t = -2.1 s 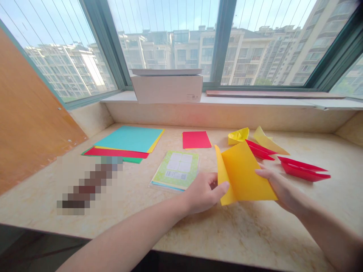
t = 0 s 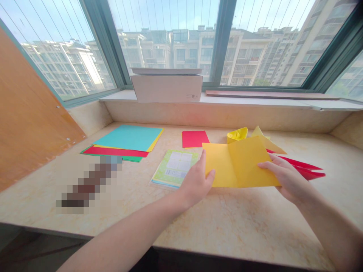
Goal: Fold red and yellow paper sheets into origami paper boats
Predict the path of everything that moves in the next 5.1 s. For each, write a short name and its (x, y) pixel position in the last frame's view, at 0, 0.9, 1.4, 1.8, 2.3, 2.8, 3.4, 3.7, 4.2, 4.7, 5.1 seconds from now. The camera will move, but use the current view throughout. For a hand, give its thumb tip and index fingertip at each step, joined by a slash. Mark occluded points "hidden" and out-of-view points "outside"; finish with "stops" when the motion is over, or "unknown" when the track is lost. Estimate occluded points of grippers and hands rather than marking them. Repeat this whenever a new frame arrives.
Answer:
golden yellow folded paper sheet: (237, 164) (227, 161) (226, 160) (216, 158) (231, 168) (229, 154) (219, 200) (221, 184) (221, 183) (220, 188) (216, 188)
left hand: (213, 171)/(204, 151) (218, 160)/(224, 158) (214, 156)/(220, 158) (213, 161)/(213, 151) (209, 162)/(206, 144) (215, 155)/(214, 151) (208, 182)/(207, 185) (212, 164)/(215, 156) (214, 169)/(223, 169) (213, 169)/(215, 170) (212, 169)/(217, 165)
right hand: (256, 161)/(247, 152) (229, 176)/(228, 154) (229, 175)/(229, 152) (250, 161)/(235, 147) (246, 162)/(236, 154) (246, 158)/(240, 145) (260, 172)/(227, 169) (240, 168)/(231, 165) (239, 172)/(238, 168) (237, 174)/(222, 165) (231, 181)/(216, 180)

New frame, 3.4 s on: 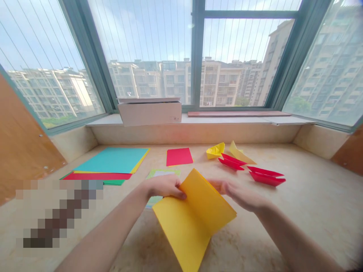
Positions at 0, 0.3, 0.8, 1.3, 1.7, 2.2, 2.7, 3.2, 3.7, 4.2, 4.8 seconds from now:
golden yellow folded paper sheet: (193, 215) (199, 200) (201, 199) (201, 205) (198, 206) (199, 208) (197, 207) (200, 204) (215, 200) (212, 196) (209, 189)
left hand: (186, 199)/(186, 203) (192, 181)/(195, 172) (195, 185)/(204, 185) (194, 186)/(197, 186) (193, 186)/(199, 181) (196, 187)/(201, 186) (196, 188)/(203, 186) (195, 188)/(200, 189) (193, 201)/(198, 202) (200, 198)/(202, 199) (202, 201)/(199, 201)
right hand: (219, 184)/(199, 184) (213, 182)/(207, 180) (216, 186)/(216, 182) (215, 188)/(201, 181) (209, 196)/(196, 197) (212, 199)/(197, 197) (211, 218)/(202, 195) (217, 206)/(211, 205) (211, 189)/(206, 183) (230, 240)/(216, 218) (228, 207)/(220, 206)

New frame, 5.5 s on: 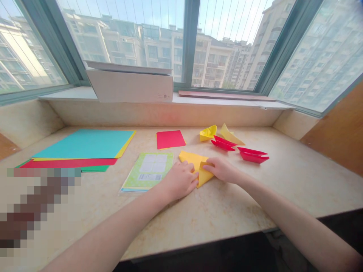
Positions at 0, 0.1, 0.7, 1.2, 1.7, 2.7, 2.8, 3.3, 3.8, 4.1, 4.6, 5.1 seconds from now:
left hand: (199, 181)/(195, 181) (199, 181)/(195, 181) (198, 181)/(195, 182) (200, 180)/(195, 181) (202, 180)/(201, 177) (198, 178)/(199, 178) (198, 178)/(201, 177) (200, 177)/(200, 178) (200, 178)/(203, 178) stops
right hand: (204, 166)/(211, 172) (205, 166)/(211, 172) (206, 165)/(211, 172) (206, 166)/(209, 170) (207, 166)/(205, 163) (211, 161)/(202, 152) (211, 164)/(201, 152) (211, 160)/(206, 158) (209, 162)/(210, 163) (211, 159)/(210, 159) (213, 158)/(210, 161) (214, 165)/(211, 172)

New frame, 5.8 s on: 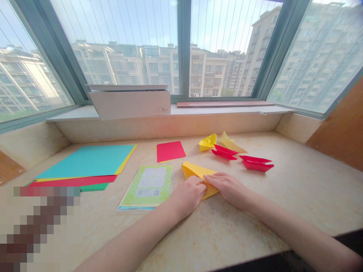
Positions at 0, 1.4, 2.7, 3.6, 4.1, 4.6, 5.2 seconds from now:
golden yellow folded paper sheet: (201, 177) (199, 179) (200, 185) (202, 181) (202, 179) (203, 178) (200, 172)
left hand: (205, 192)/(208, 192) (191, 190)/(197, 180) unknown
right hand: (213, 186)/(201, 183) (215, 184)/(206, 183) (217, 202)/(209, 194) (213, 181)/(213, 181) (217, 185)/(217, 188) (219, 188)/(216, 189) (218, 178)/(213, 174)

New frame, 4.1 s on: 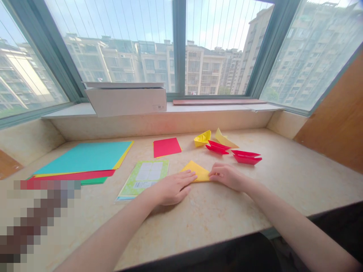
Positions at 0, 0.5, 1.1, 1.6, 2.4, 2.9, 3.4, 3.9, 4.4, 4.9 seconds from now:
golden yellow folded paper sheet: (196, 172) (196, 171) (194, 164) (206, 169) (198, 159) (190, 158) (177, 176) (184, 199) (179, 206) (172, 181)
left hand: (190, 188)/(198, 179) (192, 187)/(195, 176) (185, 168)/(188, 170) (190, 176)/(183, 180) (182, 162)/(181, 156) (172, 160)/(169, 147) (173, 159)/(173, 163) (191, 165)/(197, 171) (193, 171)/(198, 180) (170, 155)/(184, 155)
right hand: (210, 177)/(210, 180) (211, 180)/(209, 180) (209, 169)/(205, 166) (219, 161)/(217, 163) (216, 140)/(212, 143) (202, 152)/(201, 158) unknown

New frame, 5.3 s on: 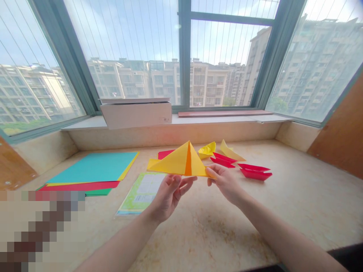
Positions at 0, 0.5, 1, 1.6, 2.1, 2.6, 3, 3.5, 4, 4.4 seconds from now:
golden yellow folded paper sheet: (183, 162) (181, 164) (181, 174) (184, 175) (183, 172) (172, 169) (176, 169) (183, 162) (176, 174) (173, 173)
left hand: (180, 173)/(185, 166) (170, 170)/(181, 167) (176, 169)/(175, 164) (184, 176)/(180, 172) (188, 176)/(180, 172) (175, 167)/(170, 166) (181, 171)/(176, 169) (195, 189)/(194, 170) (171, 164)/(171, 162) (169, 165)/(171, 163)
right hand: (205, 167)/(204, 174) (201, 174)/(201, 176) (195, 187)/(196, 186) (192, 190)/(198, 194) (190, 194)/(191, 195) (199, 187)/(191, 194) (190, 194)/(187, 200) (199, 181)/(195, 189) (193, 192)/(192, 199) (193, 191)/(191, 199)

